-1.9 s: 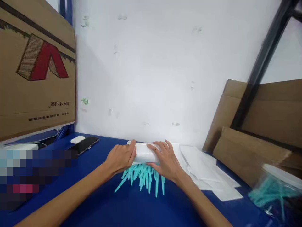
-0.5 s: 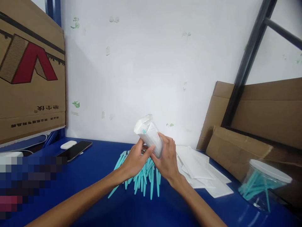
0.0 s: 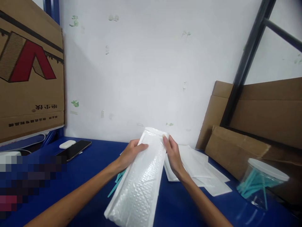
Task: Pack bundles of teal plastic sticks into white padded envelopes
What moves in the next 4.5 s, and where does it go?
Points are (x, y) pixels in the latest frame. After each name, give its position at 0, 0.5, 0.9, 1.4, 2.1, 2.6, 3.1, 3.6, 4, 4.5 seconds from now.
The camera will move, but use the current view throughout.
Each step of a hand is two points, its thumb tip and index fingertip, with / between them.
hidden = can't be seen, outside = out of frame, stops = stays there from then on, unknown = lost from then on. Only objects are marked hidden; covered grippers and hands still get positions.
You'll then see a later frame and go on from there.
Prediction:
white padded envelope: (139, 178) (145, 188) (142, 186) (152, 183) hidden (175, 166) (172, 166) (171, 163) stops
bundle of teal plastic sticks: hidden hidden hidden hidden hidden hidden hidden hidden (124, 165) (121, 155)
left hand: (149, 144)/(150, 147) (146, 144)/(147, 139) (141, 145)/(143, 144) (144, 144)/(143, 145) (154, 149)/(162, 156) (135, 136)/(144, 141) (134, 136)/(138, 142) (127, 151)/(122, 153) (135, 156)/(128, 155) unknown
right hand: (165, 138)/(160, 137) (159, 142)/(157, 142) (159, 143)/(156, 142) (167, 136)/(155, 139) (166, 138)/(164, 141) (166, 142)/(166, 144) (161, 153)/(164, 149) (161, 151)/(159, 148) (149, 162)/(148, 163) (148, 164)/(147, 165)

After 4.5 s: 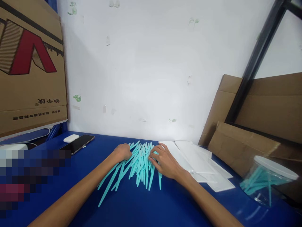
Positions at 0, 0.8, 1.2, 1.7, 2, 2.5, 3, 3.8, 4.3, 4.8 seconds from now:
bundle of teal plastic sticks: (123, 150) (117, 134) (115, 127) (112, 121) (112, 126) (117, 129) (114, 127) (118, 131) (115, 137) (118, 138)

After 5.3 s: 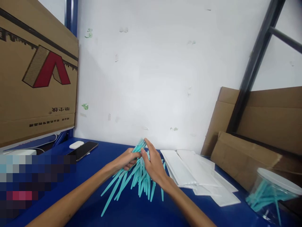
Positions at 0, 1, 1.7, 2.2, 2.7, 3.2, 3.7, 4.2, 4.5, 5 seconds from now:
bundle of teal plastic sticks: (136, 151) (141, 155) (143, 156) (143, 156) (143, 156) (143, 153) (144, 153) (144, 154) (146, 156) (147, 157)
single teal plastic stick: hidden hidden hidden hidden hidden (156, 168) (157, 167) (156, 158) (160, 162) (160, 162)
left hand: (144, 154)/(136, 159) (148, 151)/(149, 164) (150, 153)/(149, 163) (151, 153)/(151, 161) (149, 153)/(146, 167) (149, 151)/(147, 161) (150, 152)/(150, 158) (152, 155)/(150, 160) stops
right hand: (144, 151)/(146, 138) (149, 151)/(145, 154) (155, 147)/(150, 147) (152, 150)/(152, 160) (153, 150)/(147, 155) (158, 144)/(151, 149) (166, 171)/(166, 169) (165, 144)/(162, 140) (165, 142)/(163, 141) (163, 144)/(161, 143)

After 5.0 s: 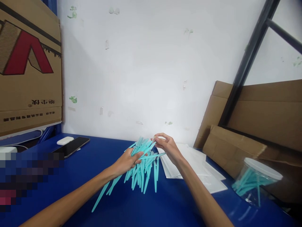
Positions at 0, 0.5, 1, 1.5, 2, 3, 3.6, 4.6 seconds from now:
bundle of teal plastic sticks: (140, 151) (140, 150) (140, 151) (140, 151) (140, 151) (140, 150) (140, 150) (137, 144)
single teal plastic stick: (153, 156) (153, 157) (154, 157) (155, 158) (155, 159) (154, 157) (154, 158) (149, 147)
left hand: (146, 150)/(145, 155) (145, 152)/(144, 155) (146, 153)/(143, 153) (146, 153)/(144, 153) (146, 154)/(142, 151) (145, 152)/(142, 152) (145, 153)/(142, 153) (143, 144)/(141, 152)
right hand: (157, 138)/(155, 137) (154, 140)/(153, 144) (164, 132)/(162, 136) (159, 134)/(159, 140) (154, 139)/(155, 145) (159, 135)/(155, 136) (154, 140)/(150, 143) (148, 143)/(141, 146)

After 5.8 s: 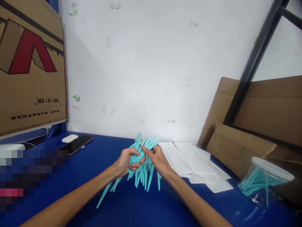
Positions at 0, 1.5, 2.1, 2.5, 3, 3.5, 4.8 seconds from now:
bundle of teal plastic sticks: (141, 151) (134, 145) (135, 147) (129, 141) (128, 139) (128, 141) (130, 146)
white padded envelope: (193, 159) (193, 159) (185, 143) (170, 155) (166, 157) hidden (167, 163)
left hand: (140, 154)/(143, 154) (145, 144)/(137, 152) (136, 147)/(134, 151) (125, 143)/(127, 142) (121, 140)/(125, 139) (122, 141)/(126, 141) (125, 148)/(127, 145)
right hand: (143, 147)/(142, 154) (180, 136)/(182, 136) (179, 136)/(183, 131) (167, 149)/(160, 143) (166, 152)/(157, 145) unknown

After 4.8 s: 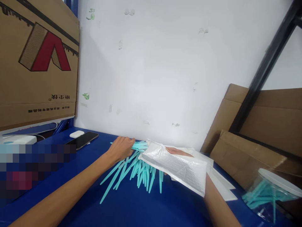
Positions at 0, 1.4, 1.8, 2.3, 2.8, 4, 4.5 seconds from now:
bundle of teal plastic sticks: (134, 146) (135, 145) (137, 151) hidden hidden (141, 133) hidden
white padded envelope: (175, 165) hidden (170, 168) (167, 169) (164, 172) (165, 159) (164, 148)
left hand: (130, 148)/(131, 145) (130, 147)/(130, 145) (131, 151)/(139, 142) (130, 153)/(148, 138) (130, 147)/(146, 139) (140, 143)/(150, 134) (154, 158)/(152, 160)

